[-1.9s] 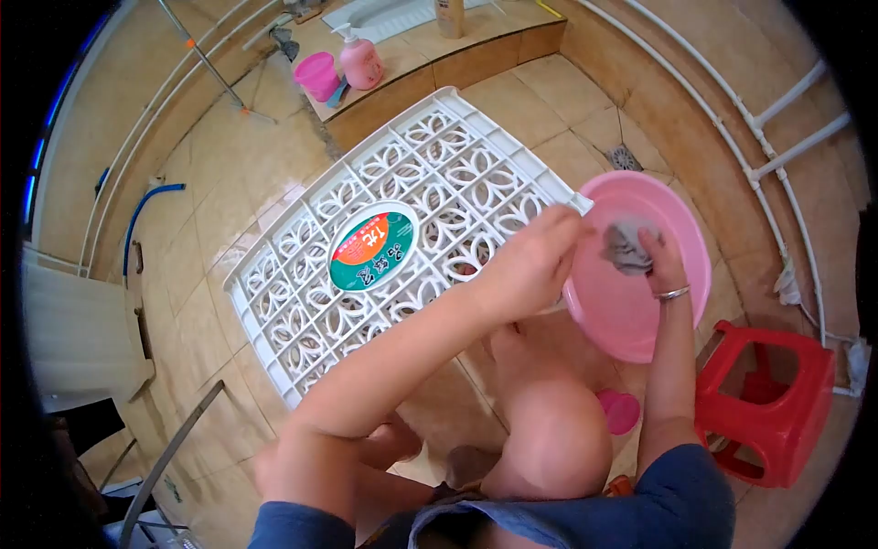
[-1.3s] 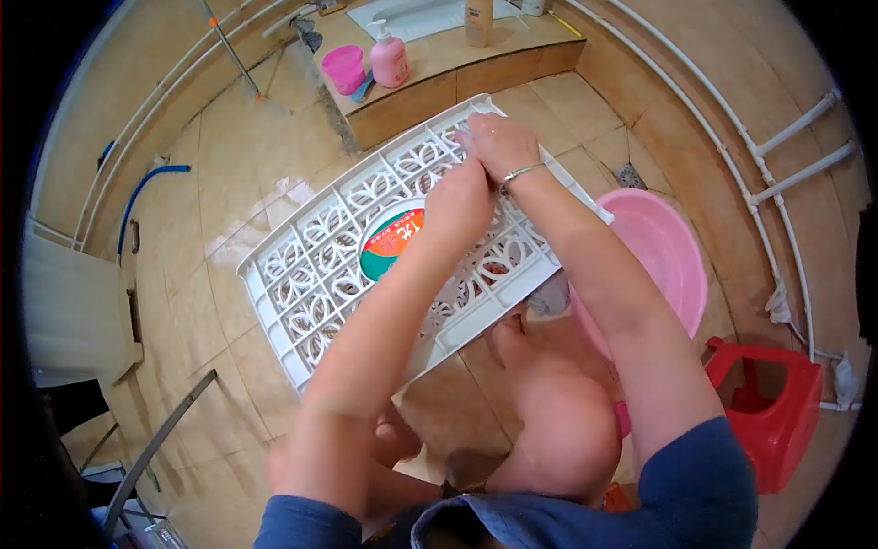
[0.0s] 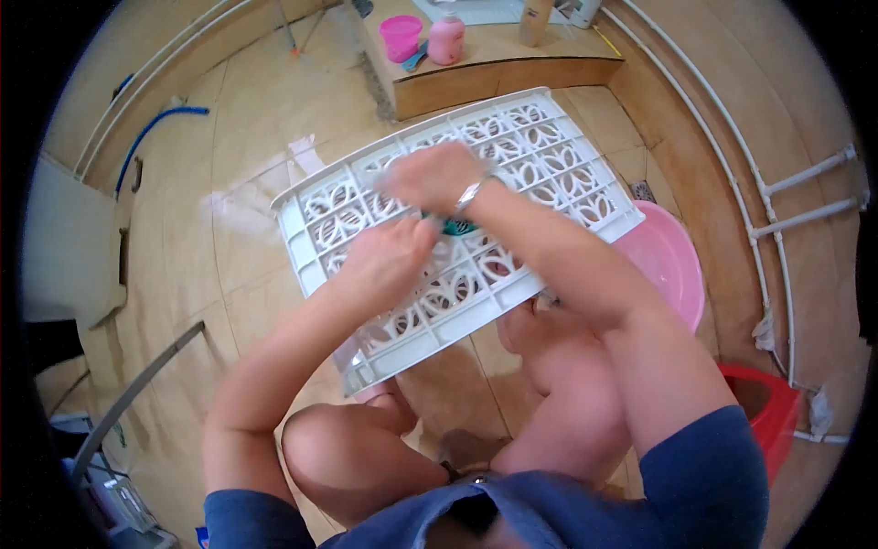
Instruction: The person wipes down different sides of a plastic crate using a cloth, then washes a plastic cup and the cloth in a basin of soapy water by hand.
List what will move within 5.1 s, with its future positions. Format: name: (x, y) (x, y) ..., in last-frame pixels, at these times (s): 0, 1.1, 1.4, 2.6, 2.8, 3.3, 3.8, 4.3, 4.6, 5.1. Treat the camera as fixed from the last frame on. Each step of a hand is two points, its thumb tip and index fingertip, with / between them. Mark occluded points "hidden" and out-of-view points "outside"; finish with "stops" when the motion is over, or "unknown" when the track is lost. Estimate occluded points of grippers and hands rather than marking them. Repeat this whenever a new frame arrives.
white plastic laundry basket: (453, 231) (429, 242) (438, 236) (462, 240) (475, 231) (477, 207) (422, 195) (381, 204) (368, 209) (362, 257)
grey cleaning cloth: (381, 180) (447, 235) (376, 306) (503, 289) (497, 288) (504, 251) (499, 229) (273, 220) (328, 248) (338, 257)
left hand: (418, 251)/(418, 243) (410, 275)/(405, 271) (343, 345)/(337, 343) (449, 352)/(458, 335) (444, 344)/(452, 331) (446, 293)/(439, 267) (491, 258)/(482, 251) (256, 218)/(264, 214) (275, 244)/(296, 230) (300, 352)/(293, 292)
right hand: (395, 189)/(408, 183) (467, 221)/(483, 210) (383, 344)/(393, 321) (539, 301)/(529, 284) (525, 306)/(518, 290) (535, 258)/(536, 242) (506, 227)/(508, 215) (269, 235)/(271, 219) (330, 290)/(323, 261) (360, 275)/(328, 277)

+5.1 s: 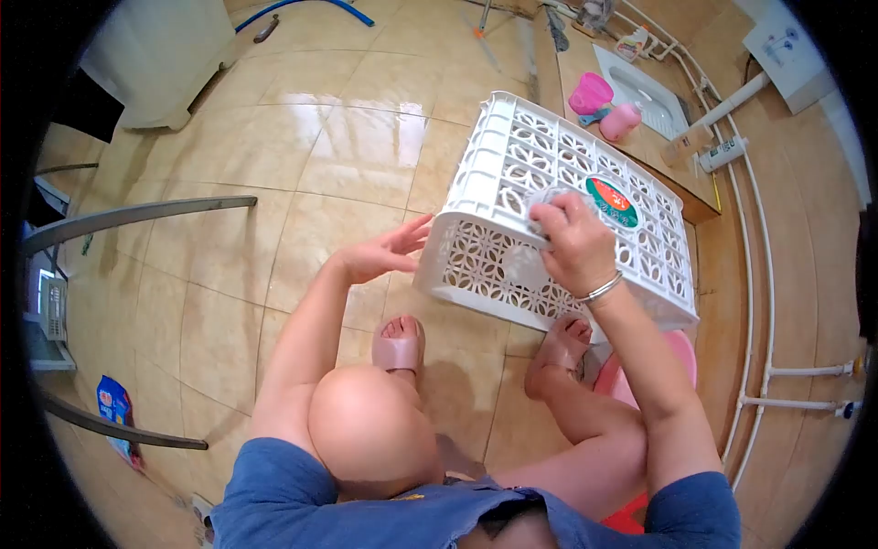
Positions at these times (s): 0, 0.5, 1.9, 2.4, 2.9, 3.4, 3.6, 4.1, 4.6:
white plastic laundry basket: (565, 220) (541, 207) (670, 215) (649, 209) (644, 207) (641, 213) (641, 216) (637, 207) (637, 203)
grey cleaning cloth: (553, 206) (616, 184) (759, 189) (727, 221) (689, 201) (730, 254) (710, 219) (671, 215) (651, 215)
left hand: (420, 268)/(435, 217) (450, 182)/(472, 148) (645, 116)/(659, 105) (624, 135)/(639, 137) (622, 139)/(635, 142) (631, 142)/(652, 140) (627, 141)/(650, 138) (628, 143)/(645, 142) (624, 141)/(641, 140)
right hand: (554, 231)/(538, 215) (603, 204)/(608, 188) (777, 167)/(758, 158) (730, 240)/(731, 235) (678, 225)/(677, 209) (723, 252)/(721, 251) (705, 214)/(696, 212) (676, 219)/(672, 214) (648, 224)/(649, 218)

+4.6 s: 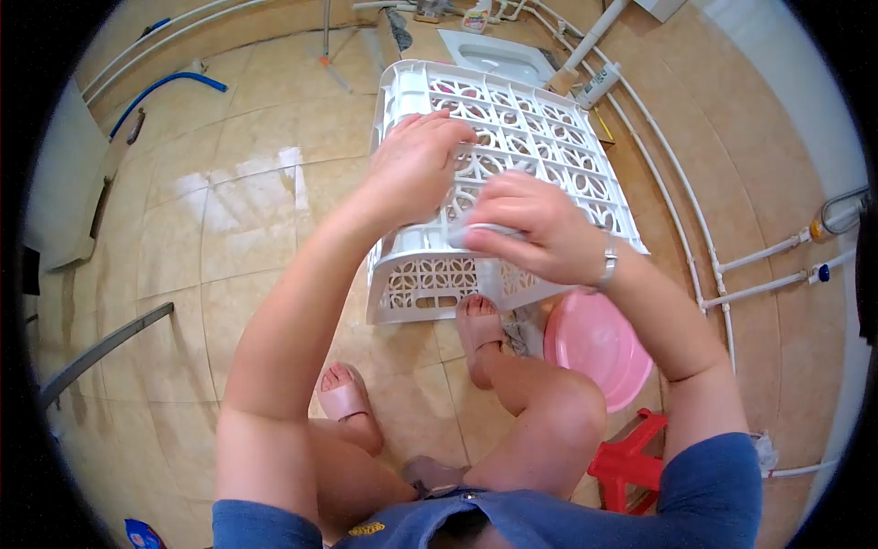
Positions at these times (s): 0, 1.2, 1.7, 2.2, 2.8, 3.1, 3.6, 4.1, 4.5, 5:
white plastic laundry basket: (497, 189) (494, 205) (495, 197) (486, 225) stops
grey cleaning cloth: (480, 231) (587, 371) (662, 255) (567, 166) (658, 330) (576, 364) (554, 362) (508, 360) (501, 377) (487, 379)
small magenta plastic cup: (579, 449) (579, 449) (579, 449) (579, 449) (579, 449) (549, 454) (513, 381) (508, 367) stops
left hand: (444, 148)/(466, 136) (538, 225)/(538, 195) (536, 227)/(535, 193) (537, 205)/(545, 132) (642, 315)/(662, 309) (569, 359)/(574, 350) (545, 364)/(544, 355) (503, 344)/(505, 348) (495, 343)/(496, 349) (483, 345)/(484, 350)
right hand: (478, 243)/(481, 234) (575, 357)/(576, 356) (687, 236)/(677, 227) (577, 137)/(566, 144) (611, 411)/(612, 412) (562, 457)/(563, 453) (534, 382)/(533, 375) (511, 372)/(507, 362) (504, 366)/(500, 366) (495, 371)/(495, 373)

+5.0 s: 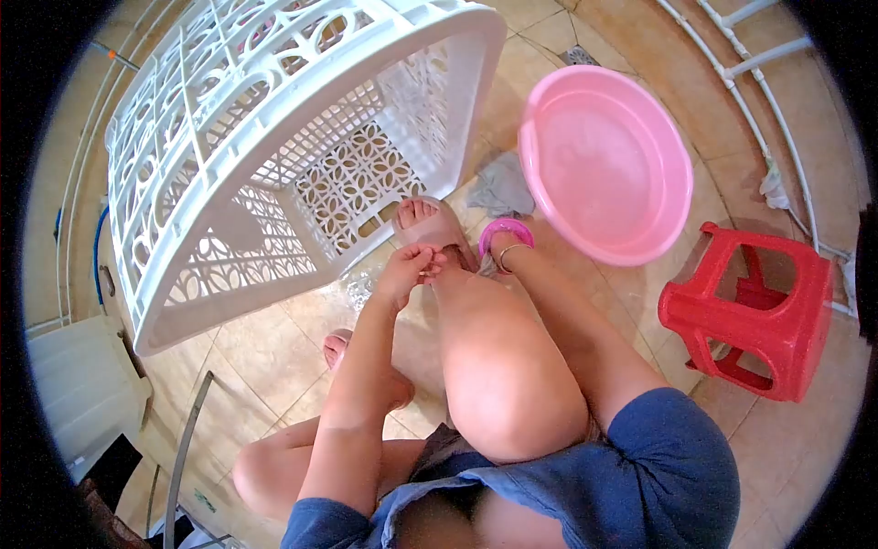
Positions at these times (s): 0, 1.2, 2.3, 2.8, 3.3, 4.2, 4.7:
white plastic laundry basket: (295, 151) (295, 151) (259, 136) (234, 182) (254, 183) (262, 168) (211, 202)
grey cleaning cloth: (487, 264) hidden (135, 252) (261, 105) (357, 2) (213, 50) (227, 19)
left hand: (429, 249)/(438, 251) (430, 254)/(439, 257) (127, 202)/(134, 165) (154, 230)/(151, 194) (90, 184)/(91, 172) (126, 195)/(128, 166) (135, 165)/(134, 120)
right hand: (490, 251)/(495, 250) (492, 272)/(497, 267) (144, 268)/(132, 229) (266, 110)/(239, 60) outside (221, 54)/(214, 34) (224, 41)/(236, 9)

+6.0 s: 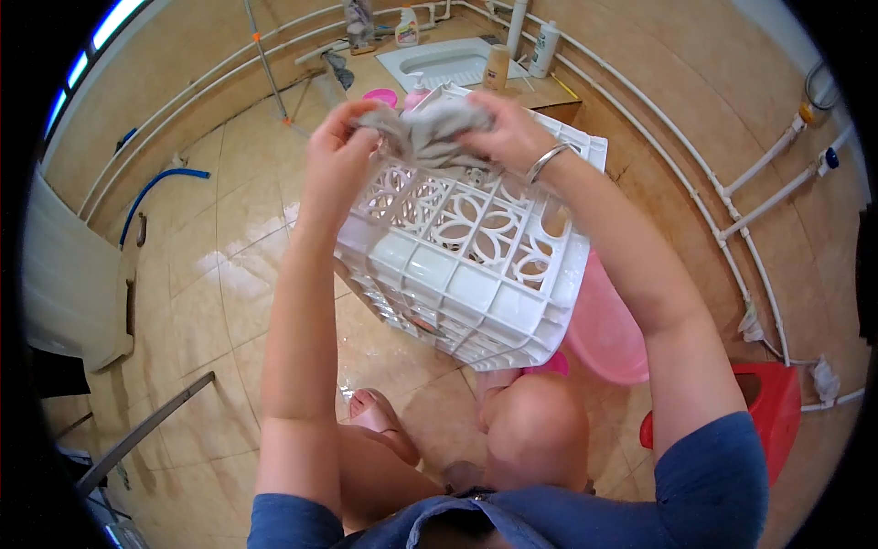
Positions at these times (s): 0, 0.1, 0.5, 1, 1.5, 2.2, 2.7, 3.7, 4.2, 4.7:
white plastic laundry basket: (469, 233) (469, 233) (467, 218) (461, 226) (462, 231) (456, 231) (459, 231) (457, 238) (454, 237) (445, 238)
grey cleaning cloth: (428, 135) (424, 176) (479, 211) (470, 176) (437, 124) (432, 131) (433, 132) (402, 149) (401, 148) (378, 165)
left hand: (369, 128)/(380, 109) (396, 169)/(410, 144) (436, 243)/(449, 228) (436, 203)/(445, 190) (424, 177)/(430, 165) (426, 183)/(428, 176) (436, 181)/(433, 178) (457, 199)/(446, 199) (458, 209)/(448, 209) (438, 244)/(426, 240)
right hand: (452, 141)/(450, 121) (428, 193)/(426, 170) (473, 261)/(495, 241) (484, 193)/(504, 176) (431, 88)/(454, 78) (441, 99)/(438, 94) (435, 115)/(424, 110) (405, 151)/(393, 145) (398, 160)/(389, 147) (396, 168)/(375, 163)

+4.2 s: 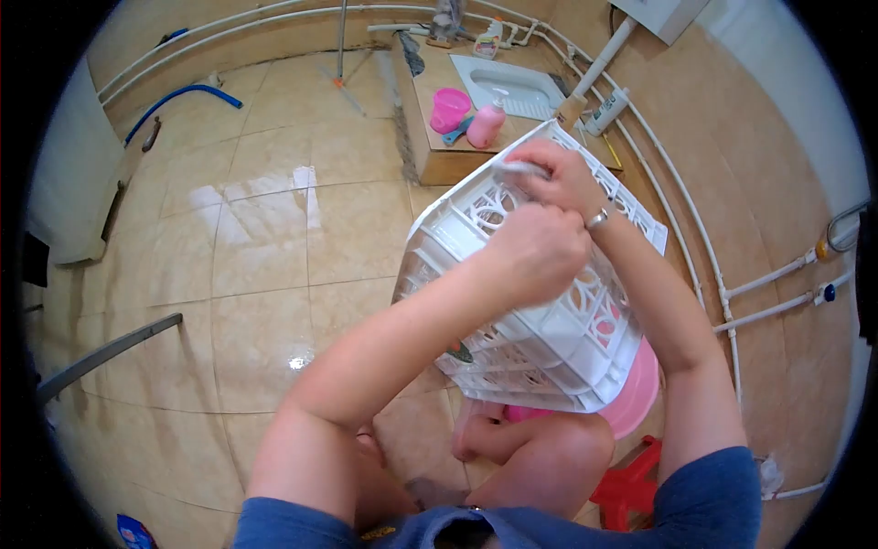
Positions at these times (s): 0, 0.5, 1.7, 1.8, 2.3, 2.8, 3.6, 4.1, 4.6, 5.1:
white plastic laundry basket: (532, 274) (529, 275) (526, 279) (525, 280) (526, 281) (520, 285) (504, 294) (491, 300) (508, 296) (520, 286)
grey cleaning cloth: (521, 172) (496, 179) (497, 180) (494, 183) (476, 204) (483, 196) (480, 229) (447, 226) (492, 235) (525, 264)
left hand: (569, 257)/(560, 254) (546, 284)/(540, 278) (544, 297)/(541, 290) (545, 298)/(542, 291) (547, 298)/(541, 291) (545, 300)/(540, 293) (517, 335)/(527, 326) (501, 348)/(509, 337) (503, 349)/(510, 338) (519, 376)/(529, 366)
right hand: (514, 182)/(510, 165) (512, 190)/(496, 176) (516, 199)/(494, 189) (509, 201)/(483, 189) (493, 205)/(466, 196) (494, 197)/(475, 183) (486, 237)/(477, 218) (447, 242)/(446, 221) (494, 269)/(478, 239) (533, 306)/(520, 289)

